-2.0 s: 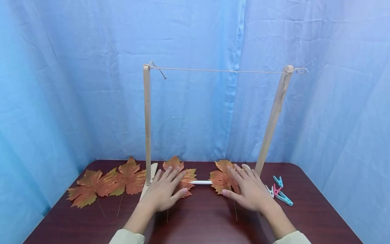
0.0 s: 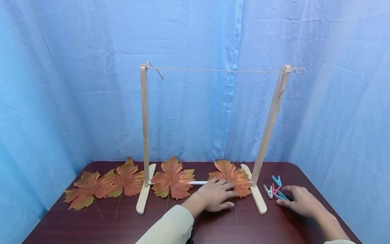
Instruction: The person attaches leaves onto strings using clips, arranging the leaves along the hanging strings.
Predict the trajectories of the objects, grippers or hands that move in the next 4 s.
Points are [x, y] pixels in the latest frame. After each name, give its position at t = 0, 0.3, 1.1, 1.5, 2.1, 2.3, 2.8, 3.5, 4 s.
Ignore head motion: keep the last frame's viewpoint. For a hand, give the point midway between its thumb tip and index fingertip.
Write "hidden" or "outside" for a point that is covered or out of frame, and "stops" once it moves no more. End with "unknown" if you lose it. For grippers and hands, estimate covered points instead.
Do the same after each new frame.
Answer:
orange maple leaf: [230, 178] [230, 178] [230, 177] [224, 176] [207, 180] [205, 179] [206, 186] [227, 163] [228, 150]
turquoise clothespin: [282, 196] [282, 195] [282, 195] [282, 194] [283, 191] [281, 188] [275, 175] [269, 156] [265, 123]
left hand: [239, 199] [240, 201] [239, 208] [241, 202] [242, 198] [243, 192] [243, 162] [239, 139] [239, 127]
right hand: [280, 195] [278, 195] [279, 195] [280, 195] [281, 191] [280, 186] [273, 172] [268, 155] [264, 117]

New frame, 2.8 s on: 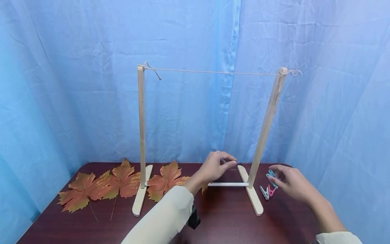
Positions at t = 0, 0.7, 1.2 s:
orange maple leaf: [204, 187] [224, 164] [225, 151]
turquoise clothespin: [272, 176] [266, 157] [262, 125]
left hand: [240, 163] [236, 140] [236, 128]
right hand: [270, 173] [265, 156] [261, 118]

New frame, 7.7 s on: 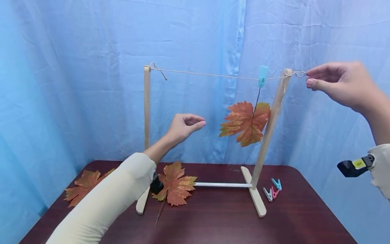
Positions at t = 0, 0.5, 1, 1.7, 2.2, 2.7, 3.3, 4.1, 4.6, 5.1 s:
orange maple leaf: [174, 184] [174, 184] [174, 184] [174, 186] [174, 188] [179, 185] [190, 184] stops
turquoise clothespin: [277, 184] [277, 184] [277, 184] [277, 184] [276, 182] [275, 182] [282, 185] [284, 184] [285, 183] [284, 177]
left hand: [208, 122] [192, 158] [176, 191] [167, 206] [162, 208] [172, 207] [189, 207] [192, 215] [196, 215] [200, 209]
right hand: [308, 80] [306, 115] [293, 149] [281, 177] [276, 179] [278, 180] [287, 185] [282, 183] [282, 182] [281, 176]

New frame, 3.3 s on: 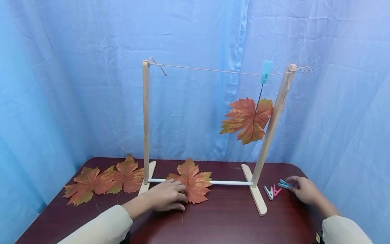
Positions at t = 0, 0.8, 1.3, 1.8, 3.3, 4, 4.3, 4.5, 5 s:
orange maple leaf: [190, 182] [191, 181] [192, 182] [191, 180] [198, 171] [197, 165] [195, 161] [196, 167] [203, 159]
turquoise clothespin: [284, 184] [285, 183] [287, 182] [286, 176] [250, 175] [235, 164] [232, 157] [230, 150] [232, 123]
left hand: [189, 205] [192, 213] [196, 213] [199, 208] [206, 162] [207, 146] [206, 142] [206, 139] [212, 130]
right hand: [289, 183] [284, 181] [284, 181] [282, 175] [248, 174] [235, 164] [232, 157] [230, 150] [233, 123]

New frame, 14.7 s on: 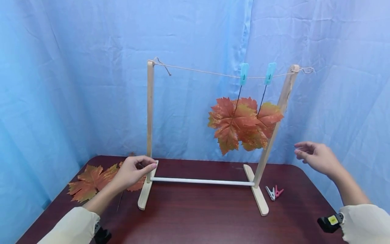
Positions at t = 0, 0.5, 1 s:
left hand: [160, 165] [136, 178] [113, 192]
right hand: [295, 148] [288, 171] [280, 184]

